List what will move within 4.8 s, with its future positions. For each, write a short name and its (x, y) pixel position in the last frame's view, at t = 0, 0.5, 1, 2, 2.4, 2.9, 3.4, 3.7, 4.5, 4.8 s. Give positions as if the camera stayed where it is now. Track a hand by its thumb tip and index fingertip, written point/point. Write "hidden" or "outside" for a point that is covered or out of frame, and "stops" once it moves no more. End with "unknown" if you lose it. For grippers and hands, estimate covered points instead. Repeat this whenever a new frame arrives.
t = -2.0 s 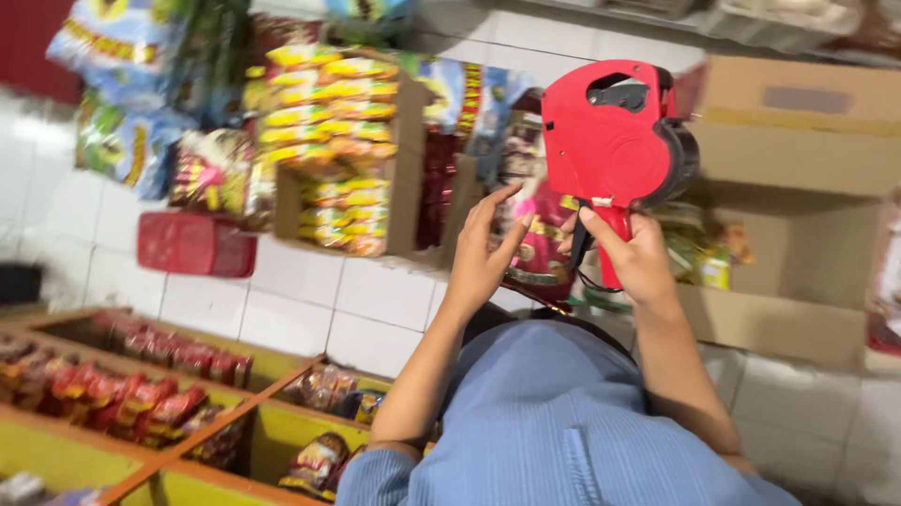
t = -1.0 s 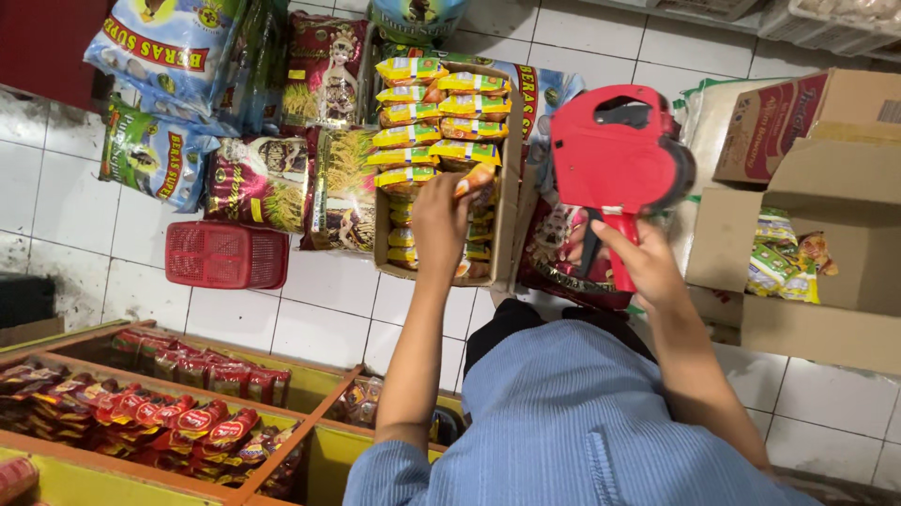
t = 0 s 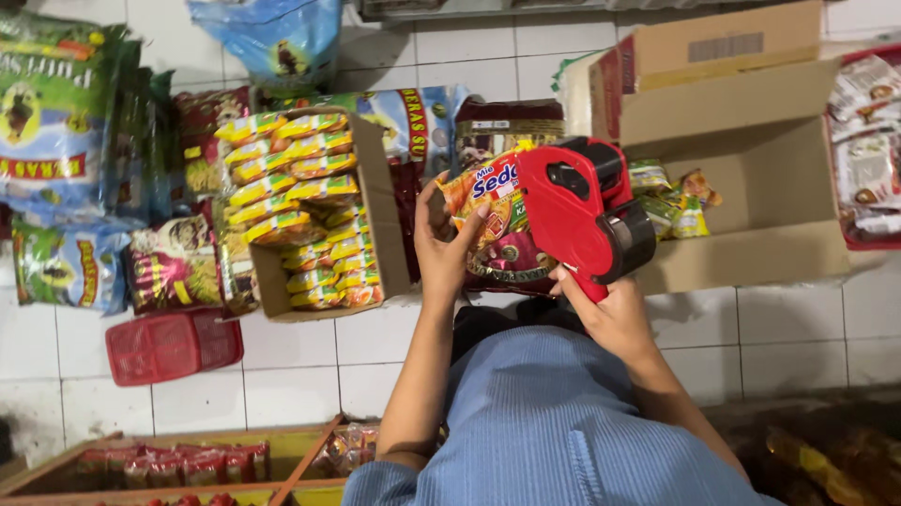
red price label gun: (584, 208) (639, 228) (866, 185) (676, 132) (497, 168) (389, 188) (419, 168) (434, 158) (499, 153) (537, 143)
yellow Mie Sedaap noodle packet: (490, 194) (579, 171) (703, 160) hidden hidden hidden hidden hidden hidden hidden
yellow Mie Sedaap noodle packet: (322, 190) (322, 190) (322, 190) (322, 190) (322, 190) (322, 190) (331, 218) (303, 215) (447, 261) (467, 250)
left hand: (483, 208)/(447, 173) (561, 189)/(524, 153) (681, 172)/(656, 138) (572, 225)/(552, 191) (426, 275)/(407, 252) (330, 256)/(304, 221) (339, 229)/(329, 205) (301, 244)/(292, 211) (415, 287)/(414, 262) (443, 284)/(440, 264)
right hand: (561, 275)/(557, 271) (638, 281)/(645, 258) (811, 235)/(800, 232) (673, 202)/(648, 201) (514, 234)/(500, 233) (411, 248)/(402, 252) (429, 226)/(422, 226) (445, 218)/(435, 219) (494, 235)/(488, 222) (516, 226)/(512, 208)

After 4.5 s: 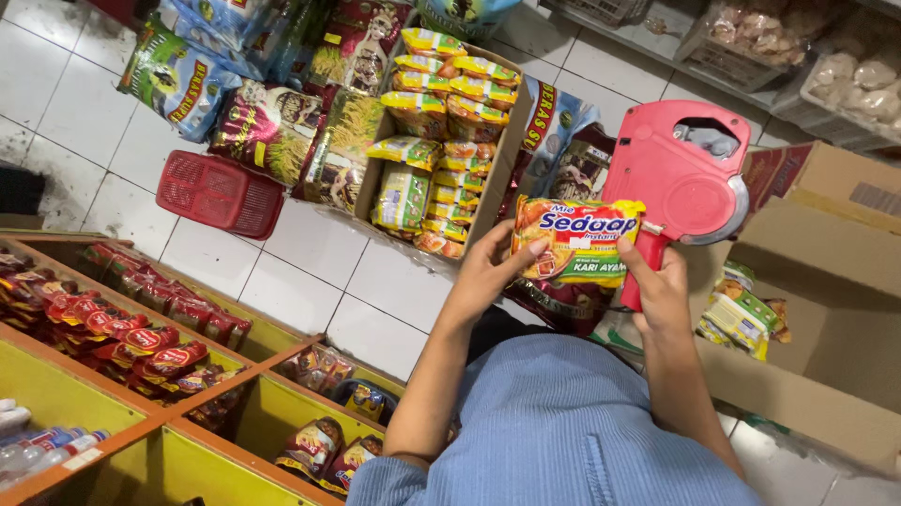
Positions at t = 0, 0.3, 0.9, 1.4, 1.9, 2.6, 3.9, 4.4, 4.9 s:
red price label gun: (679, 173) (723, 183) (775, 302) (799, 347) outside outside (635, 124) (698, 147) (764, 161)
yellow Mie Sedaap noodle packet: (577, 240) (596, 240) (670, 242) (754, 257) (817, 303) hidden hidden hidden hidden
yellow Mie Sedaap noodle packet: (477, 112) (477, 112) (477, 112) (477, 112) (477, 112) (477, 112) (500, 126) (528, 99) (615, 174)
left hand: (540, 245)/(544, 225) (561, 258)/(562, 240) (654, 257)/(644, 246) (738, 276)/(722, 265) (806, 315)/(815, 293) (781, 320)/(796, 286) (488, 133)/(504, 113) (508, 98)/(494, 84) (582, 166)/(583, 150)
right hand: (625, 243)/(621, 229) (651, 246)/(654, 228) (726, 341)/(729, 333) (771, 395)/(772, 383) outside (866, 340)/(859, 332) (589, 173)/(583, 173) (630, 194)/(630, 192) (667, 198)/(692, 181)

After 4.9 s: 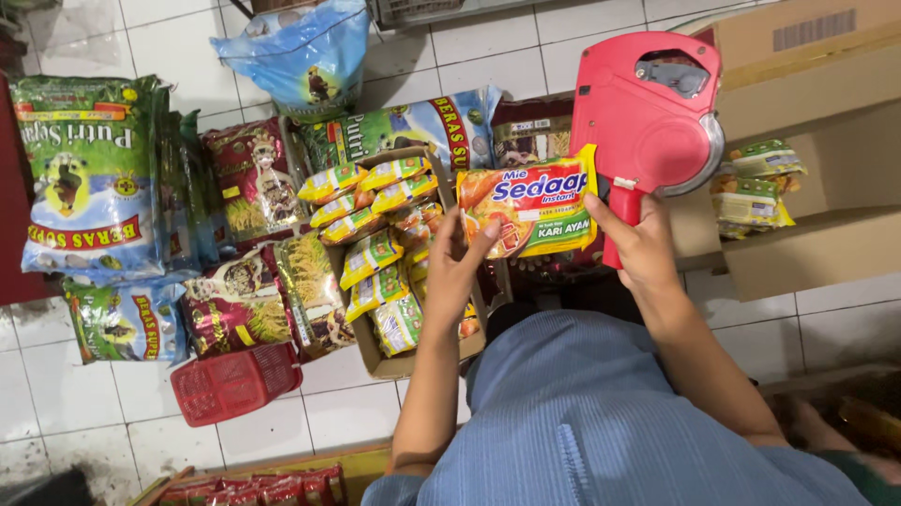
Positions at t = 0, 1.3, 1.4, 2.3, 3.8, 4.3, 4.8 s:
red price label gun: (648, 118) (804, 214) (846, 202) outside (517, 161) (589, 137) (699, 160)
yellow Mie Sedaap noodle packet: (528, 208) (707, 146) (732, 150) hidden hidden hidden hidden
yellow Mie Sedaap noodle packet: (404, 193) (404, 193) (404, 193) (404, 193) (387, 203) (486, 224) (581, 219)
left hand: (494, 226)/(485, 202) (688, 189)/(677, 186) (713, 186)/(699, 179) (817, 203)/(807, 158) (397, 231)/(376, 197) (467, 237)/(452, 219) (542, 225)/(545, 211)
right hand: (587, 201)/(598, 168) (794, 269)/(796, 253) (822, 264)/(809, 256) (869, 199)/(839, 208) (517, 227)/(506, 227) (559, 220)/(558, 205) (628, 229)/(632, 211)

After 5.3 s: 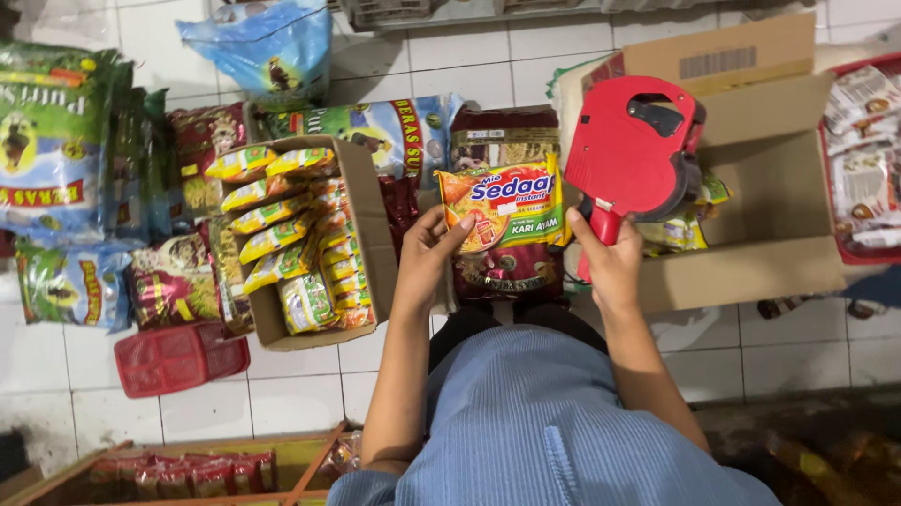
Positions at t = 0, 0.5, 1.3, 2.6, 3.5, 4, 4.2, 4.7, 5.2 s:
red price label gun: (633, 152) (550, 190) (512, 146) (470, 131) (613, 150) (852, 182) (848, 185) (710, 138) (442, 168)
yellow Mie Sedaap noodle packet: (503, 207) (454, 191) (413, 172) (398, 149) (477, 137) (681, 181) (716, 186) hidden hidden
left hand: (468, 221)/(469, 207) (440, 217)/(432, 202) (397, 198)/(395, 183) (404, 167)/(395, 150) (457, 169)/(448, 155) (665, 200)/(657, 181) (700, 204)/(697, 176) (628, 226)/(616, 193) (379, 246)/(355, 227)
right hand: (573, 216)/(584, 202) (534, 255)/(540, 240) (503, 224)/(507, 220) (476, 204)/(477, 186) (595, 219)/(599, 223) (789, 231)/(782, 231) (790, 234)/(776, 239) (687, 206)/(673, 201) (461, 238)/(454, 236)

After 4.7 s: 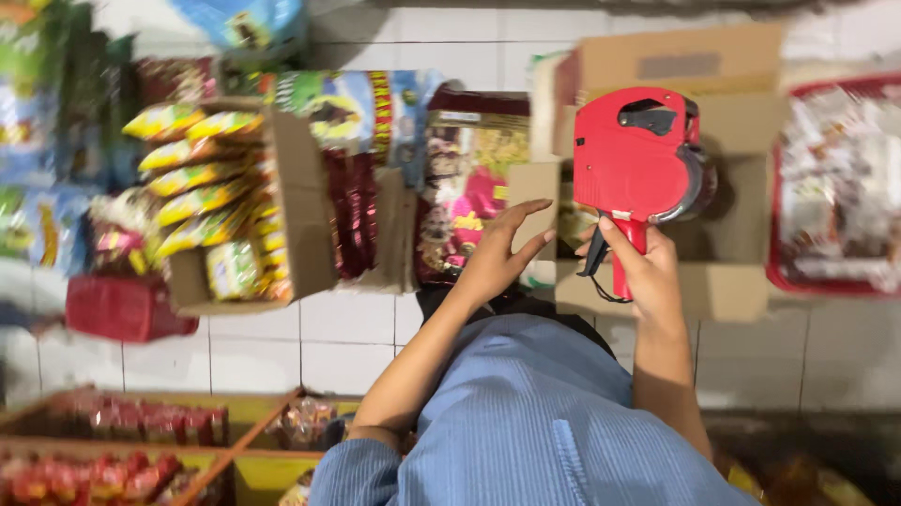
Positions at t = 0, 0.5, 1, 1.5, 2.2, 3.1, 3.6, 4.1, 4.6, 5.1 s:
red price label gun: (638, 157) (365, 155) (319, 130) (387, 125) (661, 222) (722, 225) (759, 196) (757, 194) (720, 261) (644, 255)
yellow Mie Sedaap noodle packet: (225, 126) (225, 126) (239, 128) (251, 118) (545, 222) (587, 225) (614, 237) (627, 250) (604, 210) (606, 193)
left hand: (549, 236)/(544, 202) (305, 225)/(283, 204) (268, 169)/(253, 132) (245, 141)/(244, 111) (530, 214)/(531, 213) (578, 211)/(570, 203) (581, 239)/(580, 225) (592, 270)/(589, 251) (588, 237)/(577, 232) (595, 224)/(586, 221)
right hand: (607, 224)/(598, 217) (377, 228)/(374, 225) (320, 195)/(319, 198) (374, 186)/(372, 187) (629, 256)/(619, 256) (689, 262)/(676, 264) (686, 261)/(696, 242) (685, 259)/(693, 239) (682, 310)/(683, 303) (638, 305)/(644, 300)

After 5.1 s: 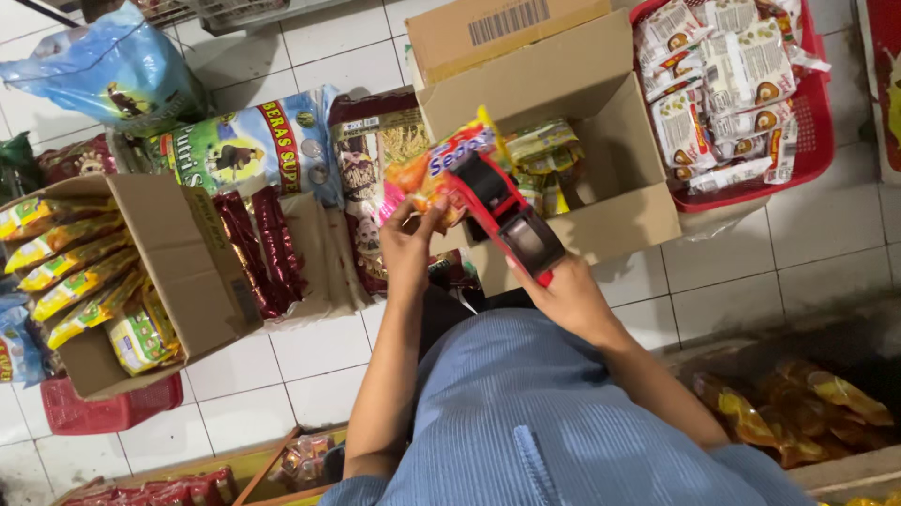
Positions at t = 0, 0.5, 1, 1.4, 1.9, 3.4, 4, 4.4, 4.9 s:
red price label gun: (504, 214) (651, 169) (563, 150) (313, 206) (140, 274) (350, 172) (376, 227) (520, 210) (696, 164)
yellow Mie Sedaap noodle packet: (443, 166) (530, 170) (501, 207) hidden hidden hidden hidden hidden hidden
yellow Mie Sedaap noodle packet: (31, 218) (31, 218) (31, 218) (31, 218) (31, 218) (259, 240) (326, 193) (421, 170) (573, 175)
left hand: (444, 200)/(442, 198) (517, 189)/(500, 181) (486, 224)/(476, 198) (289, 295)/(275, 271) (134, 373)/(107, 363) (238, 287)/(240, 276) (320, 236)/(319, 233) (398, 206)/(393, 200) (566, 202)/(557, 194)
right hand: (512, 265)/(521, 257) (617, 231)/(619, 233) (543, 218)/(538, 223) (341, 275)/(338, 273) (184, 338)/(190, 332) (345, 247)/(357, 239) (375, 292)/(390, 275) (509, 274)/(513, 263) (650, 222)/(641, 222)

